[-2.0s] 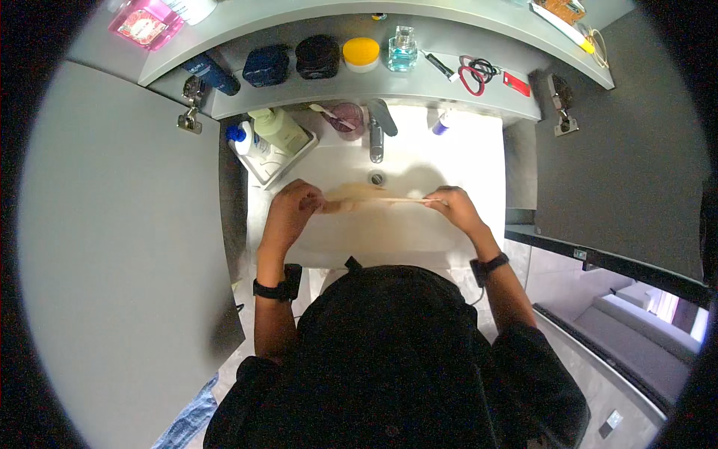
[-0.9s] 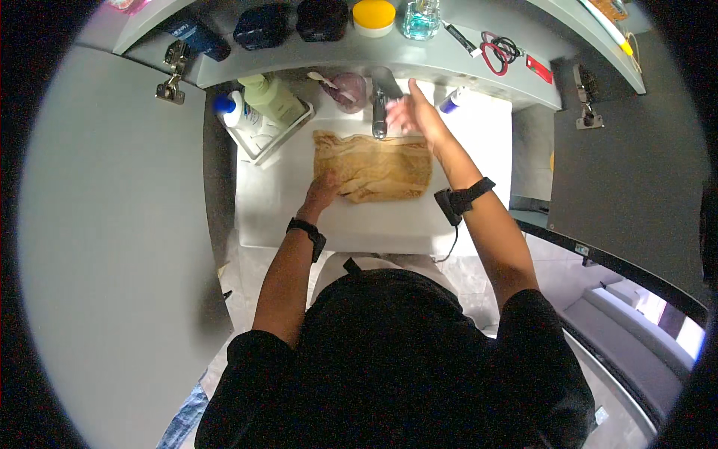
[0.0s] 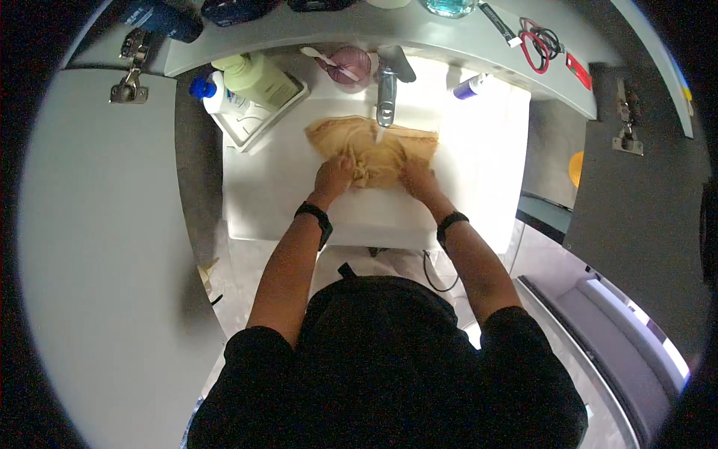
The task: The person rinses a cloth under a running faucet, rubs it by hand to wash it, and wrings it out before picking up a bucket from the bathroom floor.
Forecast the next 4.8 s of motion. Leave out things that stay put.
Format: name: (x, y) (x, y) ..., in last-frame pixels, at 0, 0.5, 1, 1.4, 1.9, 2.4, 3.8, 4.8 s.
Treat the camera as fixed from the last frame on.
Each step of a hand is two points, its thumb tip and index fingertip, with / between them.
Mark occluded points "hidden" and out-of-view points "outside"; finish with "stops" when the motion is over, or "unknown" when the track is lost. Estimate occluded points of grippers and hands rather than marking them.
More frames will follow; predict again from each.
yellow cloth: (374, 152) (364, 135) (394, 141) (358, 150) (357, 147) (376, 144) (353, 126) (380, 141)
left hand: (351, 166)/(348, 160) (371, 134)/(365, 114) (396, 115)/(390, 108) (361, 125)/(353, 111) (357, 124)/(361, 124) (379, 124)/(379, 124) (352, 110)/(350, 108) (380, 117)/(371, 108)
right hand: (401, 175)/(401, 159) (369, 122)/(366, 118) (412, 113)/(397, 112) (359, 116)/(350, 115) (366, 133)/(364, 131) (345, 220)/(339, 201) (397, 146)/(397, 129) (389, 119)/(389, 109)

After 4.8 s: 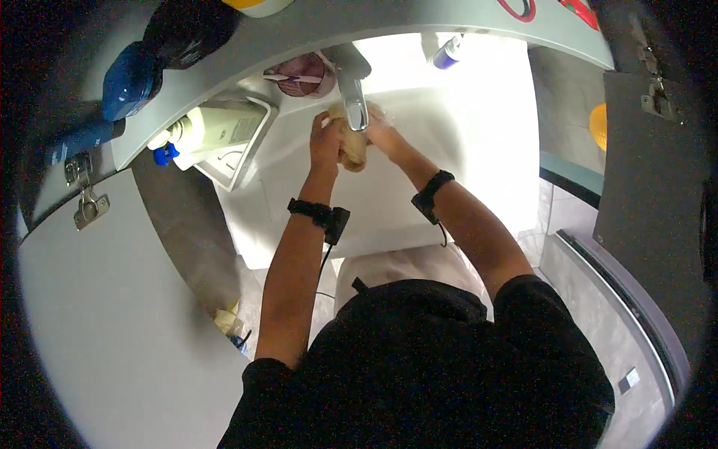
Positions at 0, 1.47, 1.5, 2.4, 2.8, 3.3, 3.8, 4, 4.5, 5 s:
yellow cloth: (351, 144) (349, 163) (352, 160) (372, 142) (349, 152) (318, 163) (336, 142) (339, 148) (346, 146) (340, 165)
left hand: (342, 119)/(332, 112) (331, 115)/(353, 117) (328, 115)/(353, 117) (363, 125)/(366, 120) (308, 155)/(309, 150) (242, 181)/(246, 176) (278, 141)/(279, 140) (331, 149)/(324, 137) (339, 147)/(322, 122) (338, 149)/(316, 131)
right hand: (349, 121)/(348, 108) (339, 138)/(340, 142) (337, 142)/(339, 145) (403, 151)/(409, 144) (389, 130)/(390, 124) (384, 134)/(404, 135) (377, 109)/(389, 119) (346, 136)/(355, 150) (381, 126)/(376, 130) (340, 137)/(334, 144)

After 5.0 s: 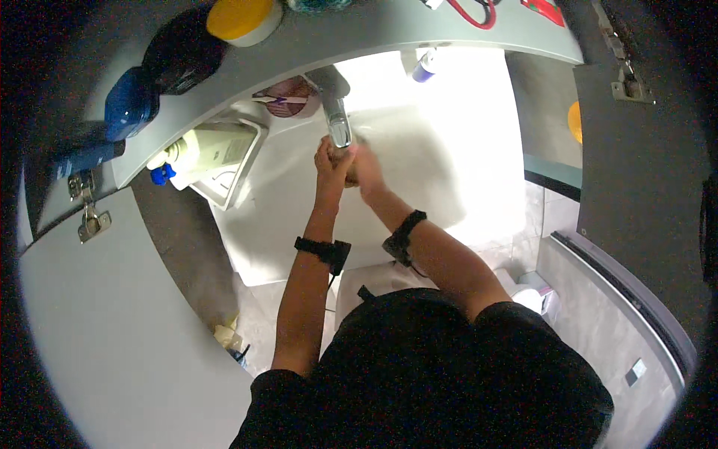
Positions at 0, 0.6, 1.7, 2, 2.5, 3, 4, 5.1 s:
yellow cloth: (349, 171) hidden (351, 167) (335, 177) (333, 190) (347, 191) (429, 189) (422, 196)
left hand: (347, 155)/(327, 137) (331, 138)/(359, 134) (346, 132)/(343, 129) (309, 151)/(330, 151) (310, 171)/(332, 170) (330, 168)/(348, 172) (381, 132)/(374, 128) (374, 134)/(371, 129)
right hand: (350, 144)/(344, 150) (353, 144)/(362, 129) (339, 131)/(349, 135) (322, 132)/(332, 140) (325, 131)/(335, 132) (372, 160)/(377, 155) (422, 181)/(424, 163) (417, 189)/(422, 171)

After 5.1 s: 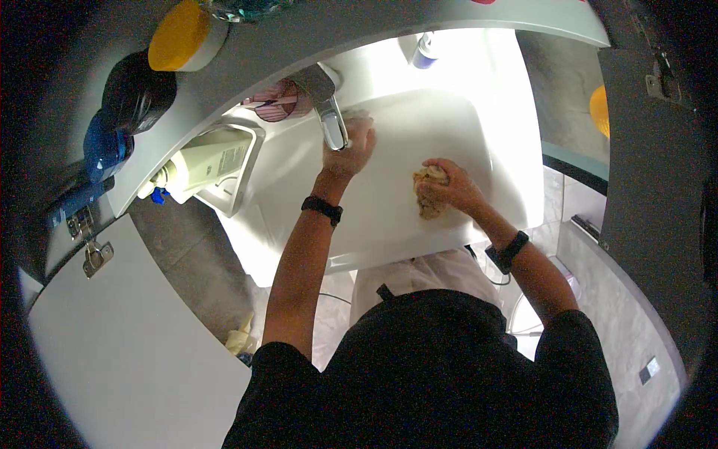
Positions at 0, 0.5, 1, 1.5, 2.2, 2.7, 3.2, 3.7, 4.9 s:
yellow cloth: (429, 191) (428, 191) (432, 192) (431, 191) (424, 189) (420, 188) (413, 185) (380, 166) (381, 147)
left hand: (371, 130)/(368, 124) (360, 128)/(358, 129) (376, 125)/(372, 125) (380, 135)/(372, 134) (396, 153)/(393, 152) (385, 155)/(386, 146) (337, 134)/(344, 131) (371, 125)/(369, 118) (352, 137)/(347, 128)
right hand: (422, 184)/(427, 164) (423, 186)/(428, 166) (427, 186)/(431, 167) (425, 183)/(428, 165) (420, 181)/(424, 163) (416, 180)/(421, 161) (408, 179)/(412, 163) (368, 151)/(374, 136) (389, 140)/(390, 141)

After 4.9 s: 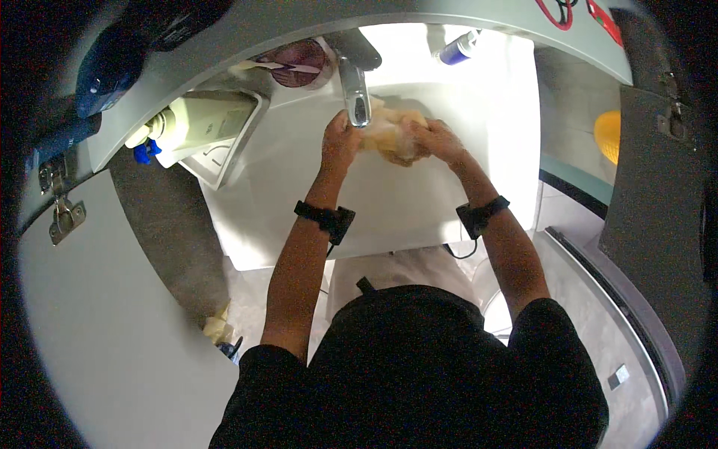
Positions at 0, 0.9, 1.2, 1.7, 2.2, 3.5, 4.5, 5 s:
yellow cloth: (394, 134) (402, 130) (399, 132) (373, 137) (381, 128) (362, 170) (362, 134) (362, 143)
left hand: (368, 118)/(362, 109) (363, 114)/(366, 105) (341, 134)/(336, 119) (279, 156)/(278, 140) (363, 156)/(360, 128) (346, 123)/(362, 124) (353, 126)/(332, 114) (370, 111)/(372, 102)
right hand: (405, 128)/(402, 130) (430, 137)/(431, 135) (453, 124)/(454, 129) (459, 119)/(464, 108) (392, 153)/(393, 124) (350, 128)/(359, 114) (359, 123)/(354, 123) (356, 126)/(372, 95)

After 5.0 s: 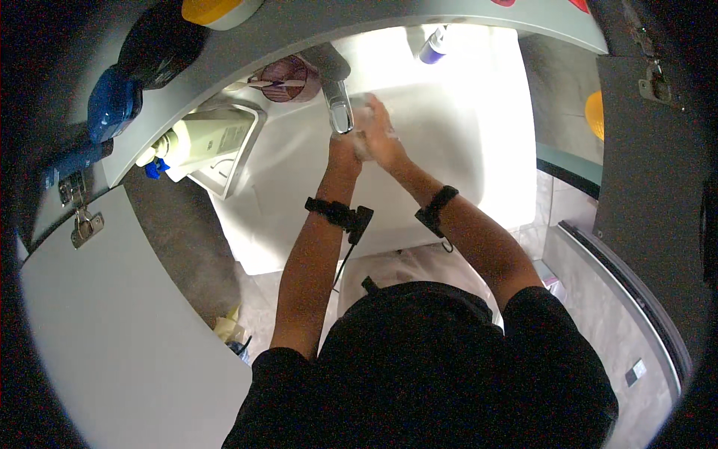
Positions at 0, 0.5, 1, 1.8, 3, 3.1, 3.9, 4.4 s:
yellow cloth: (361, 146) hidden hidden (337, 159) (401, 111) (402, 110) hidden hidden
left hand: (366, 115)/(369, 106) (346, 117)/(367, 112) (350, 114)/(368, 109) (316, 116)/(344, 108) (411, 108)/(407, 96) (411, 107)/(408, 94) (424, 142)/(413, 130) (423, 154)/(418, 151)
right hand: (354, 130)/(368, 99) (350, 129)/(354, 113) (343, 129)/(349, 116) (310, 132)/(321, 123) (423, 93)/(393, 96) (423, 92)/(393, 95) (425, 119)/(399, 117) (422, 143)/(407, 146)

